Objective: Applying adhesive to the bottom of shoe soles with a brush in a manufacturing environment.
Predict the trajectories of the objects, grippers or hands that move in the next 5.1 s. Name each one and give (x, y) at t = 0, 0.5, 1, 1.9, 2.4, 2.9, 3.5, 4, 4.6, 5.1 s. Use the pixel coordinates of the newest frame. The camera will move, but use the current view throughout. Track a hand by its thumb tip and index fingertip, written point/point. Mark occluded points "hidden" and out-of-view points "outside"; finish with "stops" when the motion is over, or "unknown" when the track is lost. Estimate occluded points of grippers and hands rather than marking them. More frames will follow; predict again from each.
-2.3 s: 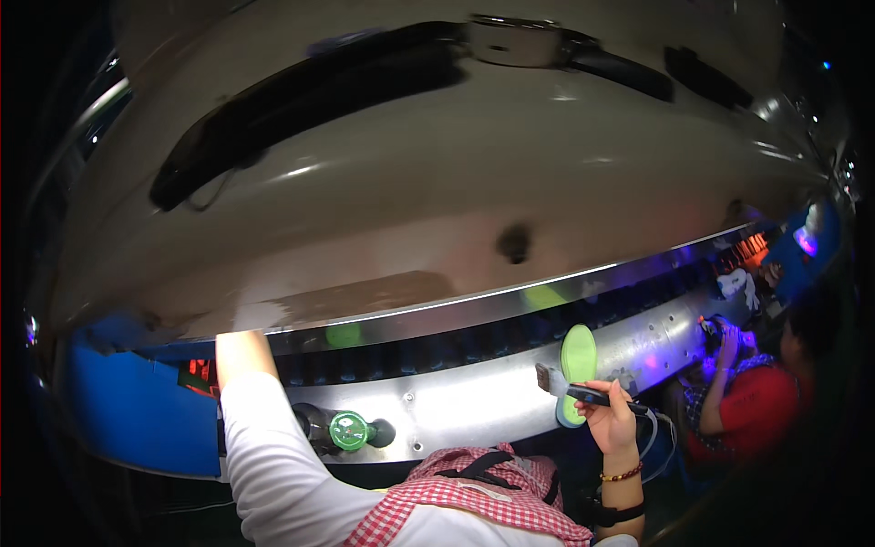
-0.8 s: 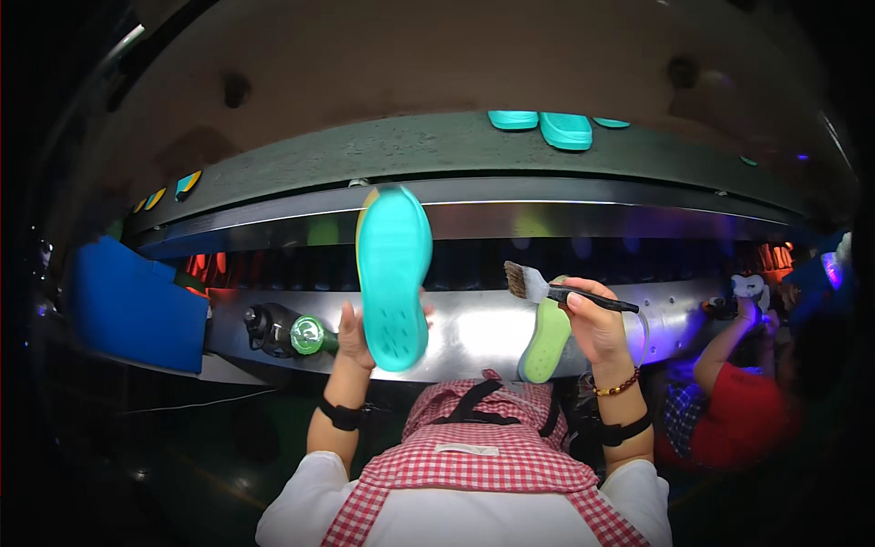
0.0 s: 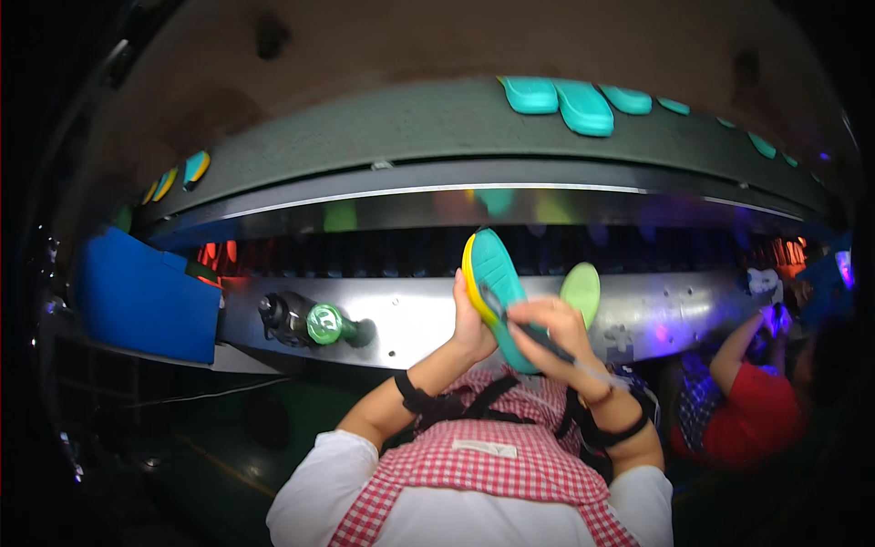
black-handled glue brush with feed tube: (533, 332) (551, 349) (571, 362) (546, 336) (550, 377) (559, 375) (546, 322) (542, 322) (543, 345) (531, 350)
turquoise shoe sole with yellow edge: (498, 295) (508, 306) (476, 271) (482, 236) (501, 305) (475, 305) (474, 302) (472, 299) (439, 267) (461, 244)
left hand: (453, 272)/(506, 266) (462, 266)/(527, 267) (408, 248)/(489, 229) (436, 264)/(501, 251) (484, 301)/(517, 308) (450, 285)/(491, 293) (426, 261)/(505, 260) (413, 260)/(489, 248) (373, 246)/(462, 222) (422, 267)/(495, 252)
right hand: (520, 331)/(518, 318) (538, 353)/(531, 336) (552, 370)/(545, 356) (542, 354)/(534, 334) (540, 388)/(525, 379) (558, 381)/(542, 372) (537, 332)/(533, 313) (522, 348)/(517, 330) (535, 372)/(529, 354) (527, 362)/(518, 345)

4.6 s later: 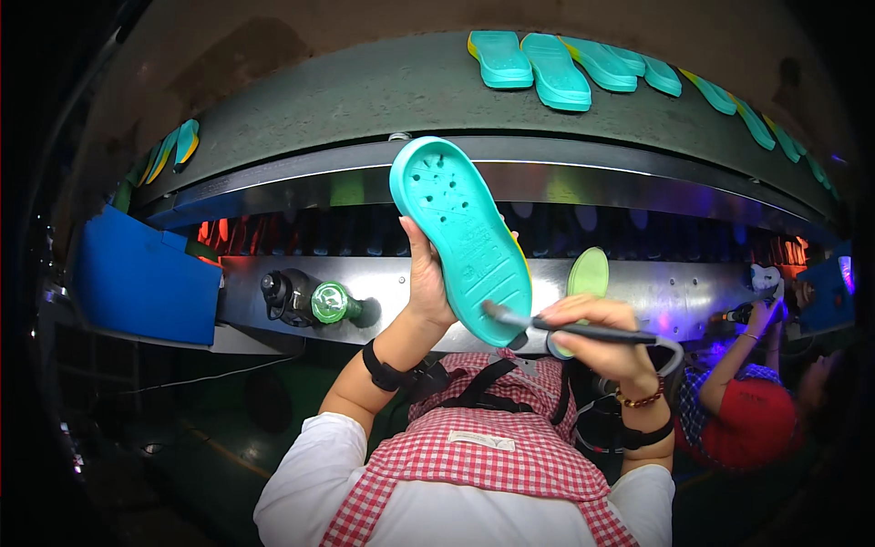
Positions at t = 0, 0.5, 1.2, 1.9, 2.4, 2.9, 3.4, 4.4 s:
black-handled glue brush with feed tube: (563, 327) (552, 332) (558, 352) (607, 361) (587, 316) (520, 353) (583, 324) (609, 299)
turquoise shoe sole with yellow edge: (465, 242) (498, 216) (557, 286) (543, 317) (543, 297) (487, 287) (224, 137) (214, 128)
turquoise shoe sole with yellow edge: (500, 59) (500, 59) (500, 59) (500, 59) (500, 59) (500, 59) (500, 59) (426, 181)
left hand: (388, 222)/(482, 199) (441, 244)/(516, 231) (506, 254)/(542, 272) (524, 296)/(537, 309) (504, 283)/(537, 294) (454, 270)/(488, 275) (202, 181)/(226, 154) (361, 247)/(386, 216)
right hand: (554, 354)/(549, 335) (548, 344)/(540, 326) (555, 367)/(542, 349) (595, 363)/(579, 350) (582, 321)/(574, 306) (529, 362)/(515, 340) (590, 334)/(580, 313) (611, 302)/(604, 284)

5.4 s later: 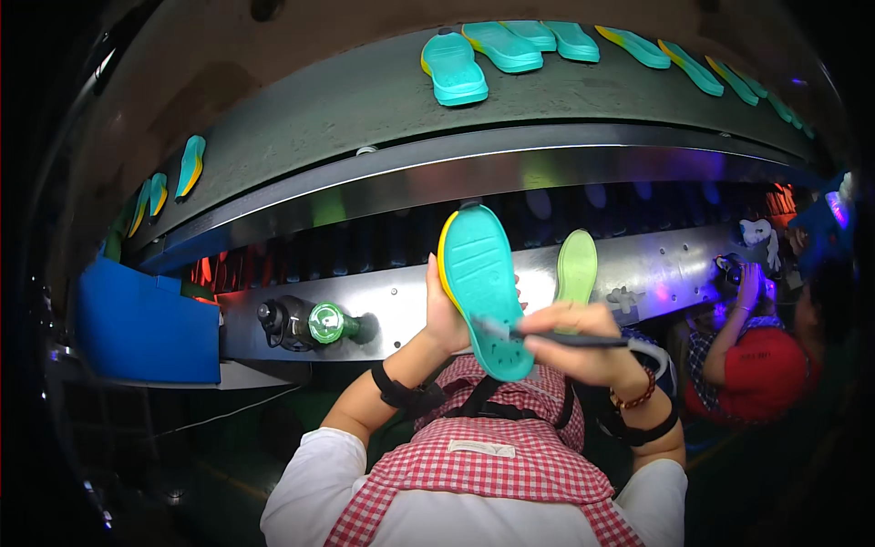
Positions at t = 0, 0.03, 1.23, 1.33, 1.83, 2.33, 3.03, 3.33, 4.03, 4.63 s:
black-handled glue brush with feed tube: (550, 336) (554, 314) (557, 311) (547, 300) (553, 370) (560, 354) (532, 306) (525, 363) (531, 314) (529, 302)
turquoise shoe sole with yellow edge: (483, 289) (488, 295) (438, 238) (449, 213) (529, 288) (488, 312) (463, 304) (431, 287) (418, 244) (429, 245)
left hand: (432, 254)/(502, 252) (436, 256)/(508, 254) (359, 229)/(455, 192) (396, 246)/(486, 213) (487, 277)/(516, 298) (450, 284)/(484, 301) (406, 258)/(487, 255) (365, 262)/(445, 243) (352, 222)/(427, 183) (345, 213)/(415, 170)
right hand: (534, 335)/(527, 316) (538, 326)/(531, 305) (555, 321)/(544, 302) (548, 315)/(536, 295) (551, 382)/(530, 372) (563, 367)/(545, 357) (518, 321)/(512, 301) (513, 378)/(502, 365) (523, 332)/(516, 313) (525, 310)/(512, 290)

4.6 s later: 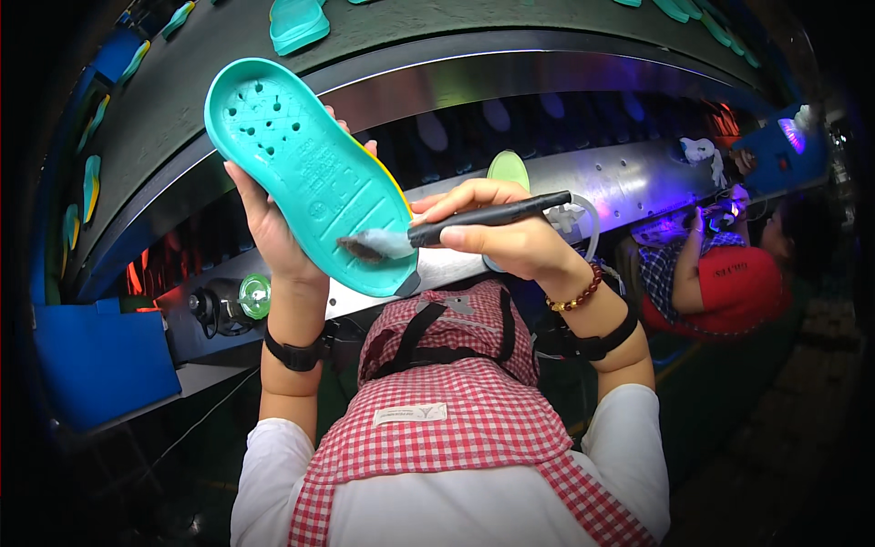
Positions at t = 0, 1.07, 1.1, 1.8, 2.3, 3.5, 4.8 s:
black-handled glue brush with feed tube: (451, 228) (449, 263) (453, 249) (460, 300) (494, 294) (565, 104) (486, 167)
turquoise shoe sole with yellow edge: (314, 181) (340, 139) (340, 138) (391, 179) (390, 242) (347, 214) (105, 210)
left hand: (229, 169)/(300, 103) (299, 176)/(368, 137) (298, 176)/(367, 136) (345, 173)/(408, 174) (383, 218)/(420, 219) (298, 208)/(361, 208) (107, 234)/(128, 172)
right hand: (447, 239)/(428, 218) (449, 268)/(436, 248) (453, 263)/(441, 242) (450, 325)/(429, 312) (499, 304)/(468, 303) (613, 110)/(575, 86) (506, 161)/(482, 146)

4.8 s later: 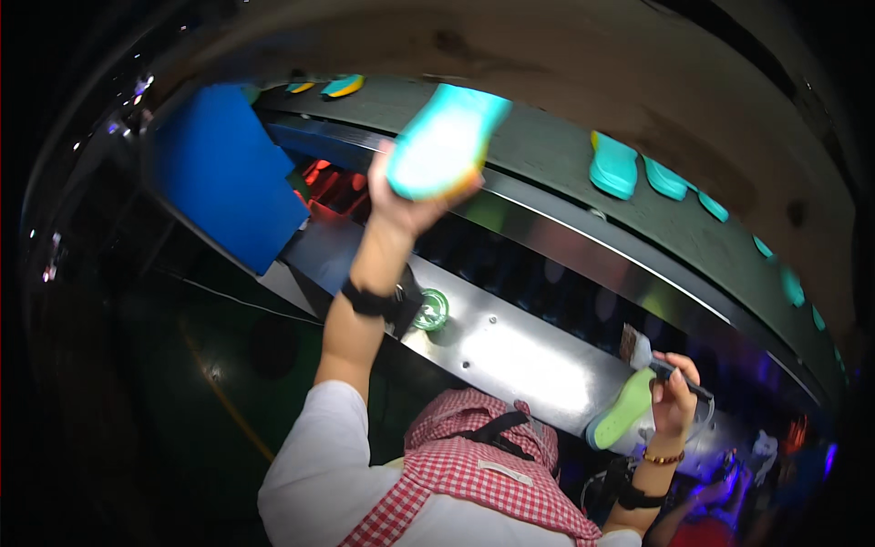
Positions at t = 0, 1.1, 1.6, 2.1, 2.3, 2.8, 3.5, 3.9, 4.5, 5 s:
black-handled glue brush with feed tube: (663, 369) (650, 377) (665, 376) (745, 353) (758, 361) (746, 385) (761, 365) (769, 318) (749, 331) (705, 304)
turquoise shoe sole with yellow edge: (446, 142) (361, 78) stops
turquoise shoe sole with yellow edge: (612, 164) (595, 140) (565, 125) (570, 149) stops
left hand: (390, 140)/(452, 130) (587, 184)/(592, 146) (561, 159)/(548, 136) (563, 496)/(565, 486) (589, 497)/(581, 503) (577, 479)/(579, 475) (546, 507)/(538, 501) (572, 546)/(563, 540) (540, 540)/(549, 536) (533, 488)/(548, 492)
right hand: (676, 375)/(670, 355) (649, 378)/(643, 365) (670, 377)/(667, 361) (752, 355)/(746, 337) (765, 367)/(762, 345) (755, 390)/(754, 368) (765, 365)/(763, 348) (767, 316)/(761, 297) (751, 328)/(744, 307) (694, 298)/(692, 287)

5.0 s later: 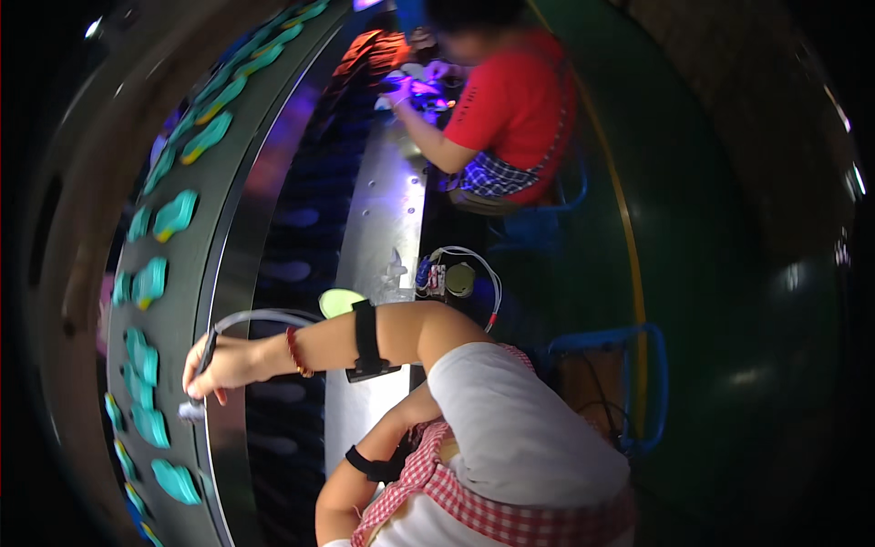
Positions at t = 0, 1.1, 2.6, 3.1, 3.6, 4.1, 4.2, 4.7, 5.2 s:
black-handled glue brush with feed tube: (201, 372) (227, 363) (306, 366) (299, 406) (291, 389) (320, 425) (289, 414) (312, 431) (335, 441)
turquoise shoe sole with yellow edge: (176, 481) (176, 481) (227, 533) (313, 447) (316, 421) (305, 450) (312, 439) (283, 457) (245, 506)
left hand: (470, 399)/(474, 373) (476, 417)/(484, 395) (262, 530)/(248, 522) (295, 471)/(293, 419) (298, 438)/(299, 398) (289, 473)/(288, 421) (288, 464)/(289, 410) (272, 479)/(267, 424) (260, 536)/(229, 473)
right hand: (198, 397)/(194, 395) (223, 379)/(223, 375) (312, 369)/(298, 364) (302, 408)/(292, 405) (289, 399)/(282, 393) (323, 429)/(310, 428) (301, 426)/(288, 423) (317, 439)/(299, 441) (337, 444)/(317, 449)

